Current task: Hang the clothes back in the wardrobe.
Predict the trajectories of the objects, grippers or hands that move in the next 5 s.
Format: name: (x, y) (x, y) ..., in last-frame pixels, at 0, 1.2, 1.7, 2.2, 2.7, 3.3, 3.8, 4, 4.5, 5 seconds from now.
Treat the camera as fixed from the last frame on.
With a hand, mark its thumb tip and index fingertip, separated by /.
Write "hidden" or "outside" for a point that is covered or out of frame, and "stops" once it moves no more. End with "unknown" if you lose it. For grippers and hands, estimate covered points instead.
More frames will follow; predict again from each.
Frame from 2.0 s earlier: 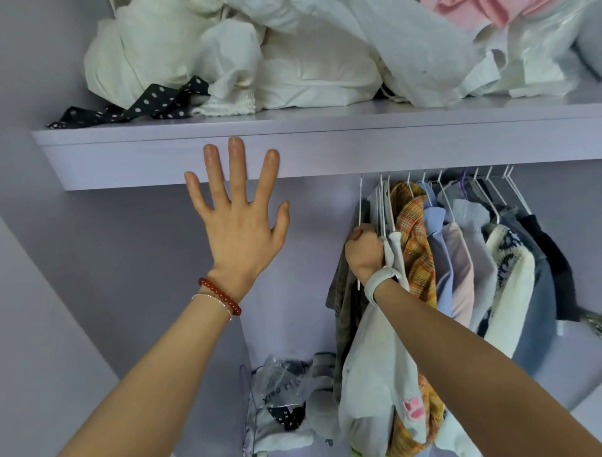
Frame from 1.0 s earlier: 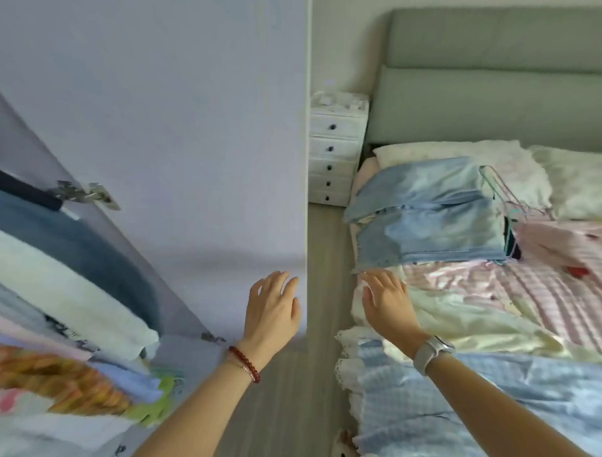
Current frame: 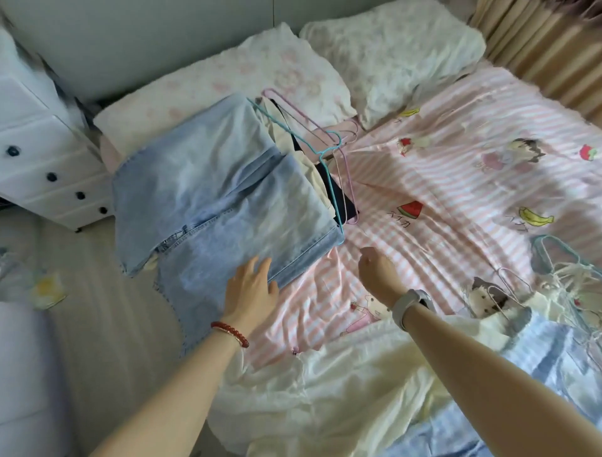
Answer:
light blue jeans on teal hanger: (226, 207) (232, 184) (243, 323) outside hidden hidden hidden hidden hidden hidden
left hand: (272, 276)/(267, 253) (238, 222)/(225, 196) (119, 164)/(108, 131) unknown
right hand: (367, 259)/(358, 260) (337, 181)/(349, 206) (377, 251)/(413, 300) unknown

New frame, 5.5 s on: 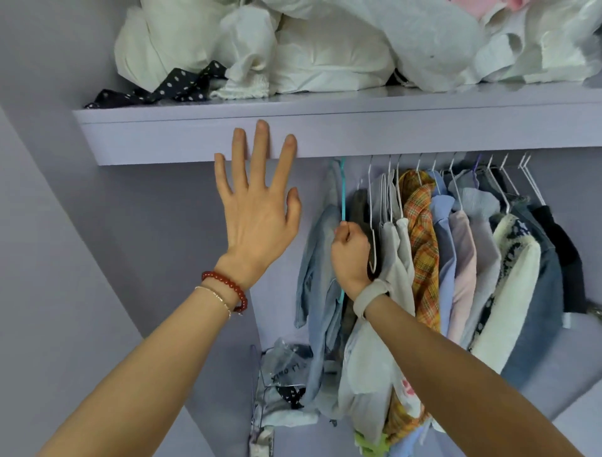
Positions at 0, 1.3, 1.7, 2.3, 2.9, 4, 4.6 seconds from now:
light blue jeans on teal hanger: (322, 283) (403, 427) stops
left hand: (287, 187)/(287, 136) outside unknown
right hand: (346, 226)/(334, 234) outside unknown

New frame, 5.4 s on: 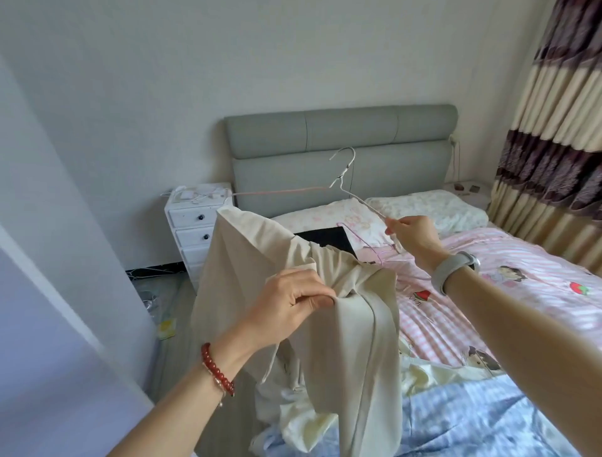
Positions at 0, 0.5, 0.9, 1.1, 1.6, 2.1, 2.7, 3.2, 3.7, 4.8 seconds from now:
beige trousers on pale hanger: (310, 311) (260, 364) (251, 353) (265, 359) (262, 428) outside hidden hidden hidden hidden
left hand: (334, 296)/(337, 299) (278, 428)/(280, 424) (228, 303)/(234, 267) (232, 278)/(243, 274) (226, 341)/(242, 338) outside/(188, 430) unknown
right hand: (387, 219)/(384, 235) (351, 231)/(350, 251) (350, 220)/(353, 238) (380, 211)/(380, 228) (380, 263)/(378, 270) (255, 358)/(264, 360) outside unknown

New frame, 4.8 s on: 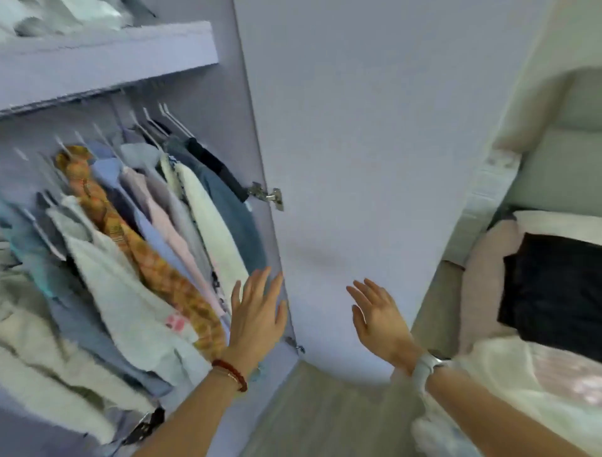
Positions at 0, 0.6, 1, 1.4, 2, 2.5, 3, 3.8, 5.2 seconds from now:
black trousers on pink hanger: (555, 292) (555, 292) (555, 292) outside outside outside outside (549, 393) outside
left hand: (281, 310)/(278, 282) (596, 333)/outside outside (592, 355)/(592, 341) (587, 357)/(588, 344) outside outside (470, 247)/(465, 262) outside
right hand: (356, 307)/(349, 287) outside outside outside outside outside outside outside outside

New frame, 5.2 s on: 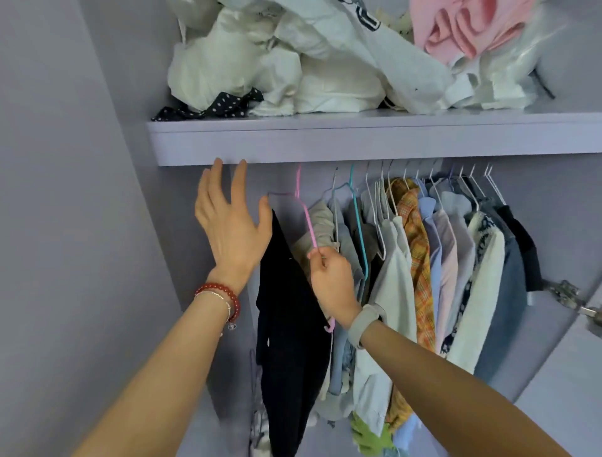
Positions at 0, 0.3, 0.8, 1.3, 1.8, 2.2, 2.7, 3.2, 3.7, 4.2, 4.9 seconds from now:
black trousers on pink hanger: (290, 330) (294, 284) (325, 296) (331, 318) stops
left hand: (263, 196)/(242, 162) (265, 174)/(249, 134) (264, 170)/(245, 133) (288, 217)/(273, 173) outside unknown
right hand: (316, 249)/(306, 259) (317, 209)/(312, 218) (359, 225)/(357, 230) (385, 252)/(387, 232) outside unknown

